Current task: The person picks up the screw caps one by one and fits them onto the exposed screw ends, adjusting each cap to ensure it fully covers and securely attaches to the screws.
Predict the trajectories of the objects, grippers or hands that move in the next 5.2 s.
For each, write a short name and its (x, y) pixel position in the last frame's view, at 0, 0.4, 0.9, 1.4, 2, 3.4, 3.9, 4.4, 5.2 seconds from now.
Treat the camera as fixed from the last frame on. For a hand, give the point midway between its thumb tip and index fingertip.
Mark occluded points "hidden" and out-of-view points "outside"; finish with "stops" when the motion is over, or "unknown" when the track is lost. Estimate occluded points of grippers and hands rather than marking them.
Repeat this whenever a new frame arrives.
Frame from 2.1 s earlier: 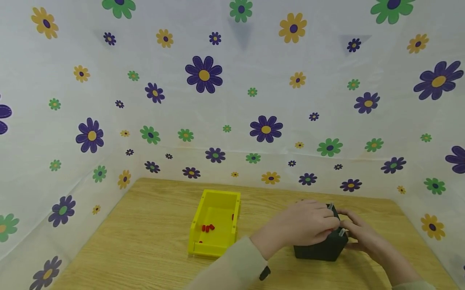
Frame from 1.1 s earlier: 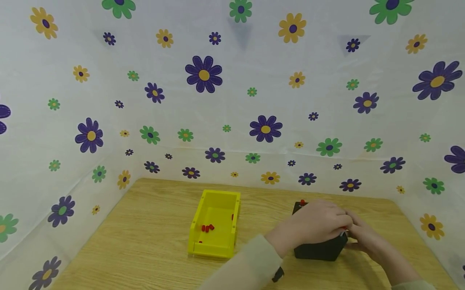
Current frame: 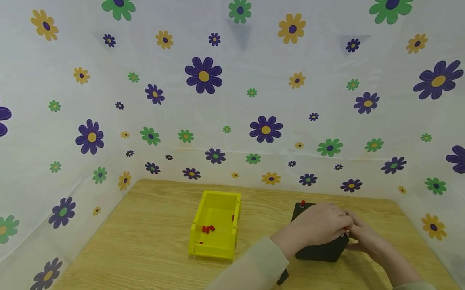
left hand: (333, 224) (332, 225) (332, 225) (332, 226) (334, 227) (322, 224) (315, 221) (308, 219) (294, 215)

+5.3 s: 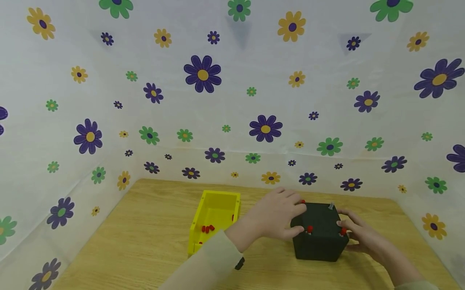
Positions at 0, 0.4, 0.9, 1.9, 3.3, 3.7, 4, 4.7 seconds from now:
left hand: (292, 215) (285, 213) (279, 213) (259, 207) (228, 208) (222, 210) (218, 211) (210, 217)

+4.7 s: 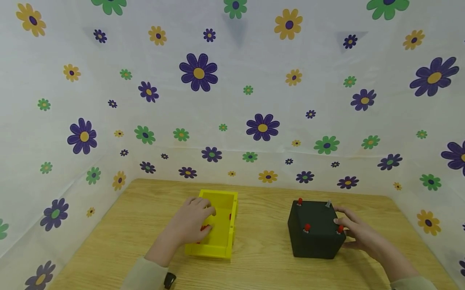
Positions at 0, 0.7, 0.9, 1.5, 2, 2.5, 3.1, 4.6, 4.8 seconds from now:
red screw cap: (209, 227) (209, 227) hidden hidden hidden hidden hidden (215, 215) (217, 214)

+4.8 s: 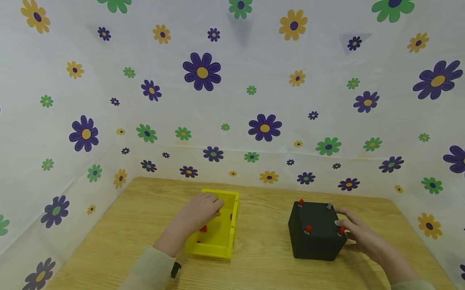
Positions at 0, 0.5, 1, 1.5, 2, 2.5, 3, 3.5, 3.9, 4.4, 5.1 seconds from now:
left hand: (213, 208) (217, 205) (219, 202) (223, 201) (229, 201) (233, 198) (236, 199) (239, 199) (241, 199) (247, 199) (255, 200)

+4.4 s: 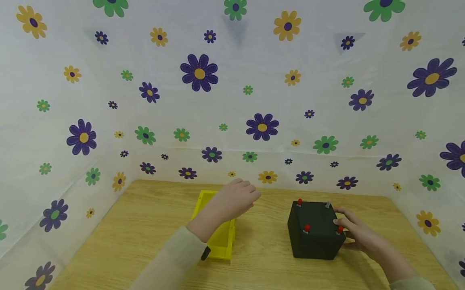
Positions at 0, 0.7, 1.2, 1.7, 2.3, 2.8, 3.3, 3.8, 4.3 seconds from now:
left hand: (246, 198) (254, 199) (262, 198) (270, 198) (279, 202) (285, 199) (291, 195) (301, 194) (311, 195)

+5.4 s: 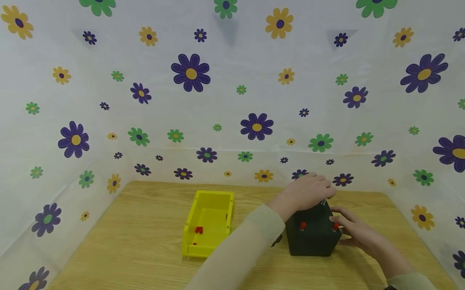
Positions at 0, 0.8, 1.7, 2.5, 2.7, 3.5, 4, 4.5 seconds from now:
left hand: (315, 193) (316, 194) (314, 198) (317, 192) (316, 194) (316, 198) (314, 198) (306, 205)

